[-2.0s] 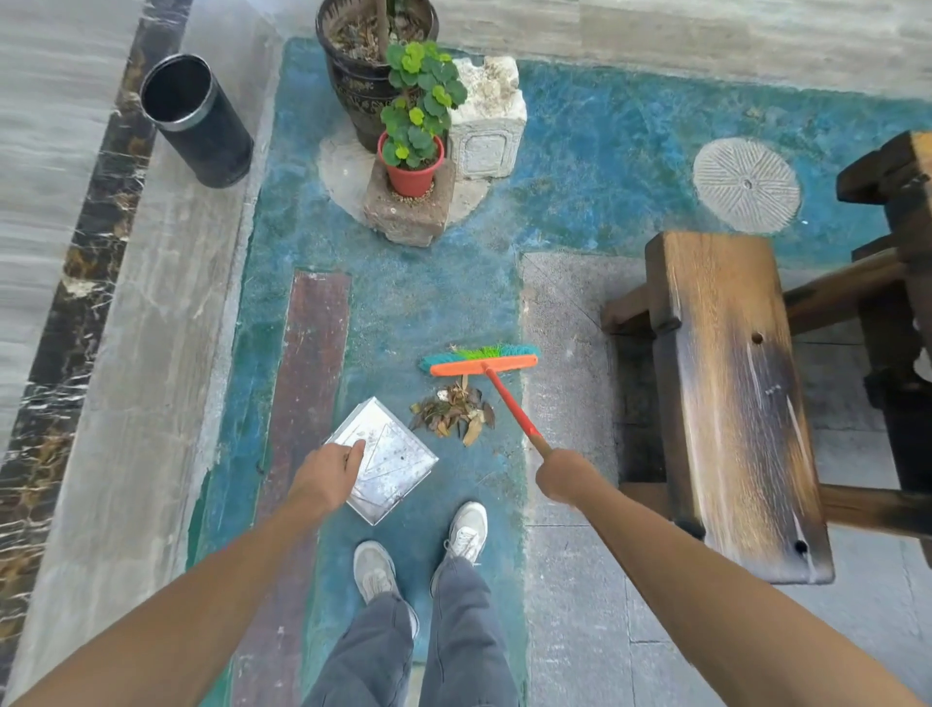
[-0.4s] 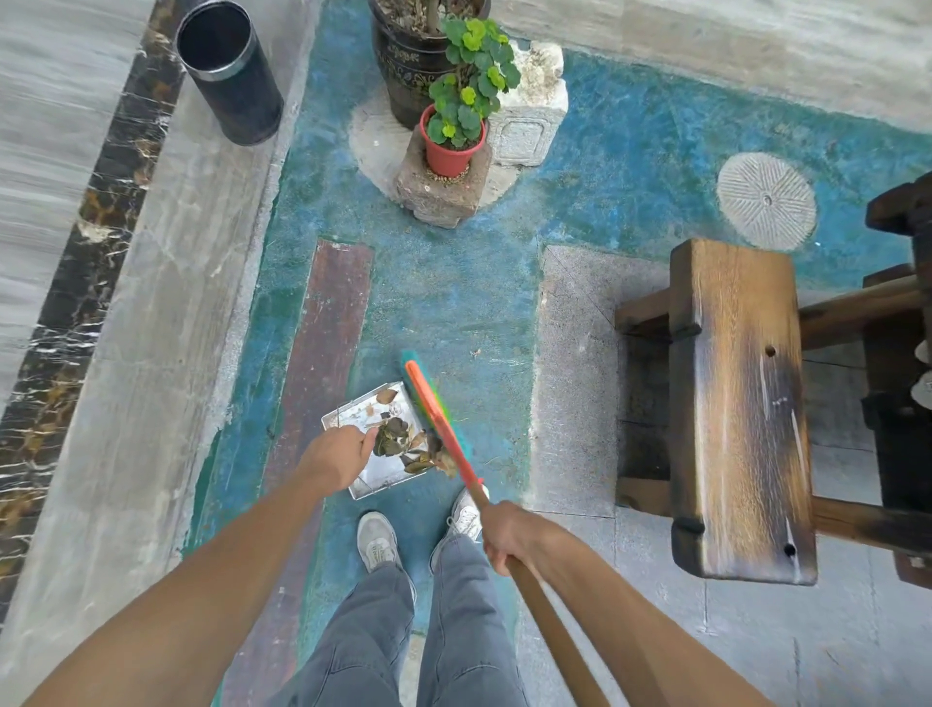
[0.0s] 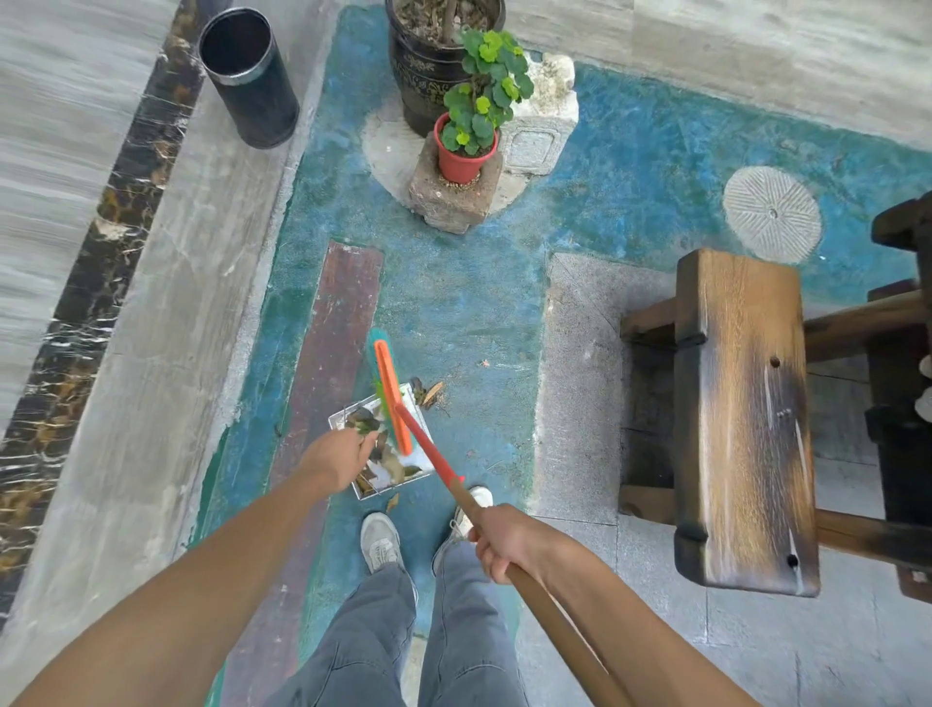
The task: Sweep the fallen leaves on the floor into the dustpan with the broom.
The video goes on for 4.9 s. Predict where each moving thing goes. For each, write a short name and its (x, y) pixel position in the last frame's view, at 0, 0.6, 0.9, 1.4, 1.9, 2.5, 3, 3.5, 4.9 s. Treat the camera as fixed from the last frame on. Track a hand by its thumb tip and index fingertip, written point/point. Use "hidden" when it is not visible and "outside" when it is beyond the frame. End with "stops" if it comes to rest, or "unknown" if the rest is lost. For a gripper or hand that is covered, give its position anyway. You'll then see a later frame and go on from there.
orange broom with wooden handle: (431, 450) (493, 391) (441, 441) (441, 447) (408, 466) (400, 444) (429, 460) (509, 470) (352, 677)
long-handled metal dustpan: (382, 440) (371, 434) (376, 438) (373, 441) (369, 447) (348, 457) (344, 463) (327, 504) (275, 638)
pile of dry fallen leaves: (382, 445) (368, 442) (370, 441) (324, 477) stops
left hand: (371, 428)/(349, 464) (348, 415)/(330, 449) (355, 405)/(341, 439) (342, 419)/(322, 457) (344, 415)/(329, 455) (316, 430)/(299, 472) (307, 441)/(284, 481) (267, 497)/(237, 544) (227, 607)/(215, 660)
right hand: (475, 521)/(479, 538) (506, 440)/(509, 428) (481, 512)/(468, 501) (523, 538)/(503, 516) (452, 521)/(457, 544) (451, 525)/(444, 526) (473, 510)/(477, 537) (534, 556)/(536, 548) outside

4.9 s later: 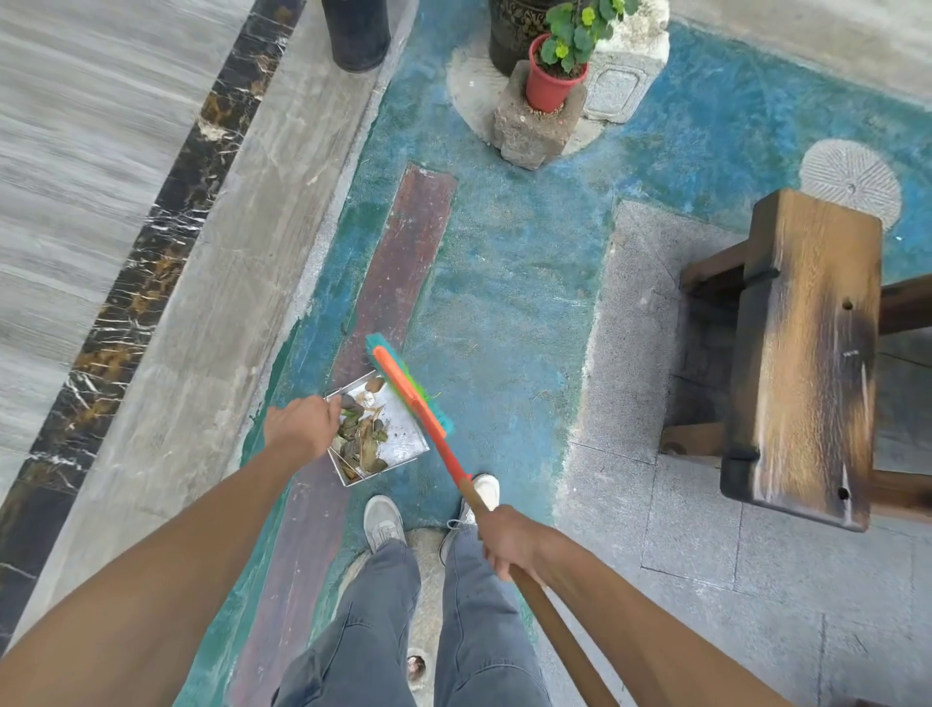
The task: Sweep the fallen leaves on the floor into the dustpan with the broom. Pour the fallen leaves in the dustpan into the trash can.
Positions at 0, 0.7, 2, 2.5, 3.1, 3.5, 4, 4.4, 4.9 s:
orange broom with wooden handle: (447, 456) (425, 469) (672, 270) (620, 127) outside outside outside outside outside
long-handled metal dustpan: (374, 429) (368, 431) (556, 209) (523, 73) outside outside outside outside outside
pile of dry fallen leaves: (360, 436) (360, 436) (548, 218) (514, 85) outside outside outside outside outside
left hand: (336, 394)/(325, 432) (337, 394)/(319, 429) (487, 170)/(486, 173) (469, 47)/(468, 56) outside outside outside outside outside
right hand: (475, 507)/(483, 542) (457, 525)/(461, 548) (692, 330)/(701, 339) (642, 163)/(653, 187) outside outside outside outside outside

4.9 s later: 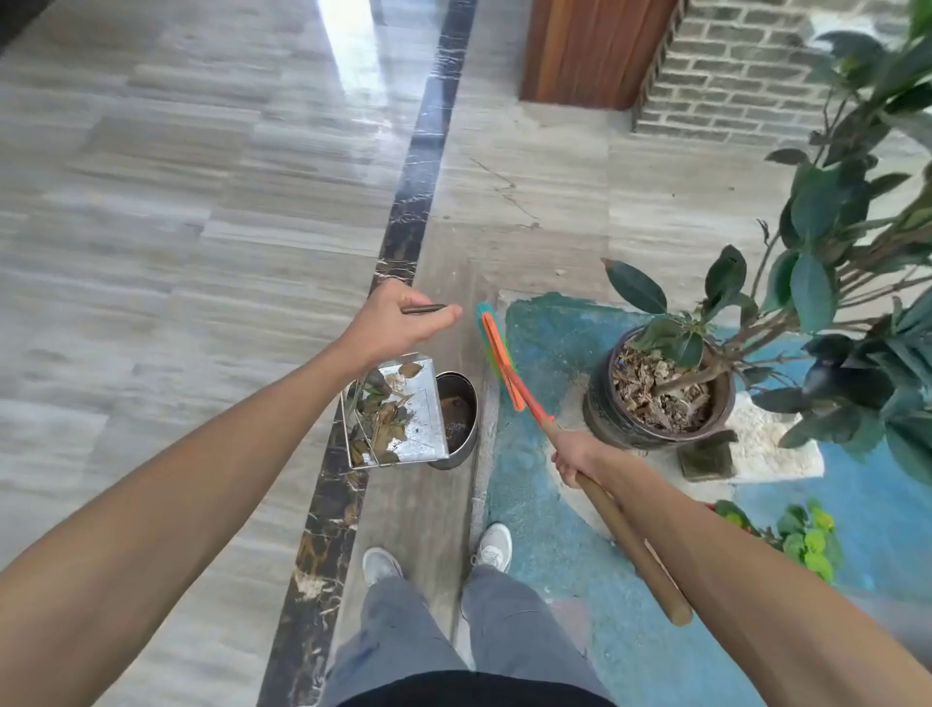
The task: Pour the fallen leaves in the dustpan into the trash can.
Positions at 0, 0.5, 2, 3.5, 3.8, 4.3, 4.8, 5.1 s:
orange broom with wooden handle: (534, 408) (547, 410) (576, 418) (574, 416) (573, 417) (567, 415) (564, 405) (578, 445)
long-handled metal dustpan: (393, 414) (399, 389) (442, 375) (445, 398) (444, 399) (443, 394) (459, 409) (489, 481)
pile of dry fallen leaves: (377, 417) (384, 393) (458, 379) (488, 396) (488, 396) (488, 396) hidden hidden
left hand: (460, 306)/(422, 341) (505, 323)/(463, 328) (574, 314)/(544, 327) (588, 322)/(556, 336) (570, 314)/(545, 330) (539, 307)/(510, 332) (459, 304)/(429, 339) (479, 318)/(425, 352)
right hand: (547, 429)/(553, 450) (550, 418)/(553, 452) (586, 458)/(584, 466) (580, 441)/(576, 461) (581, 442)/(571, 468) (572, 422)/(572, 468) (577, 431)/(578, 429) (594, 471)/(568, 444)

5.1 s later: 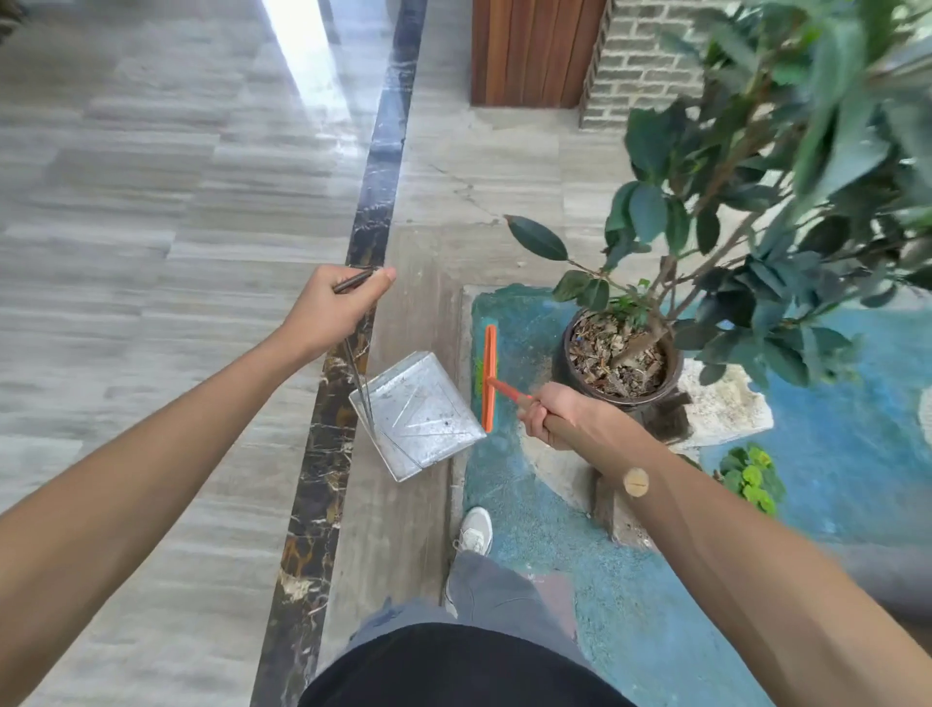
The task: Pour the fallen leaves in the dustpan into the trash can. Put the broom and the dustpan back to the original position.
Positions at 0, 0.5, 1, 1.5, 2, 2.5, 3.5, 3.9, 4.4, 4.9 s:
orange broom with wooden handle: (513, 394) (558, 545) outside outside outside hidden hidden hidden hidden hidden
long-handled metal dustpan: (417, 415) (467, 613) outside outside outside hidden hidden hidden hidden hidden
left hand: (394, 270)/(349, 304) (516, 463)/(459, 500) outside outside outside unknown
right hand: (527, 414)/(506, 395) (615, 542)/(593, 555) outside outside unknown

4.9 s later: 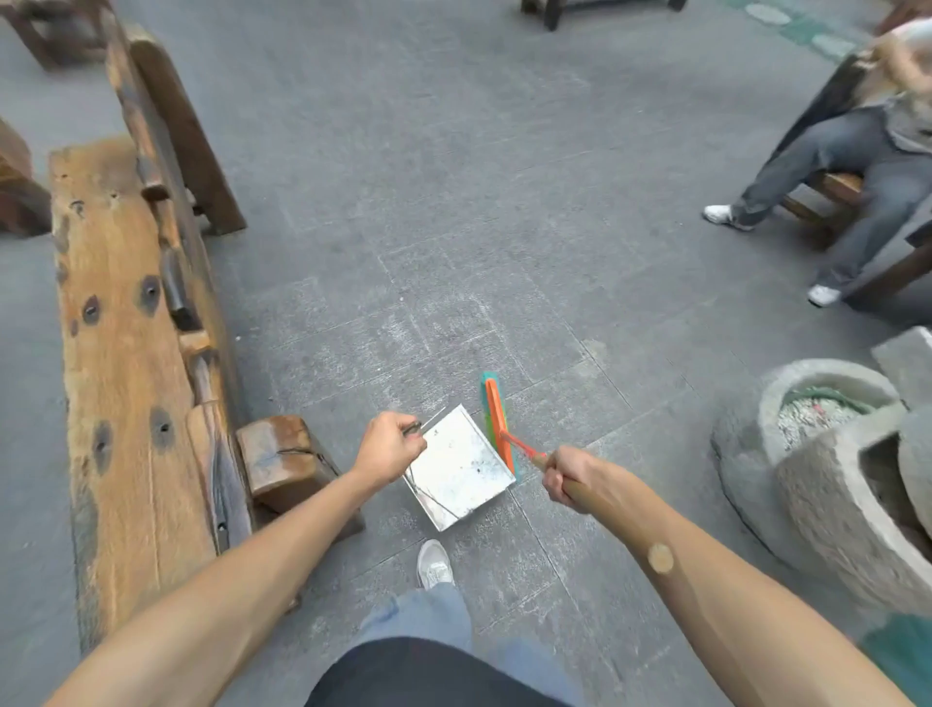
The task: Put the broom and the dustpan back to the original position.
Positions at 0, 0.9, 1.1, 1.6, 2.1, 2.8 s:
orange broom with wooden handle: (526, 449) (385, 265) (361, 261) (318, 267) (310, 280) (282, 285)
long-handled metal dustpan: (457, 468) (340, 295) (316, 298) (279, 305) (273, 322) (277, 339)
left hand: (414, 443)/(405, 442) (305, 294)/(302, 281) (287, 305)/(288, 297) (255, 331)/(259, 320) (254, 346)/(265, 344) (274, 349)/(268, 358)
right hand: (554, 472)/(543, 468) (399, 263)/(394, 261) (373, 253)/(366, 257) (323, 256)/(320, 270) (304, 267)/(314, 284) (263, 270)/(265, 285)

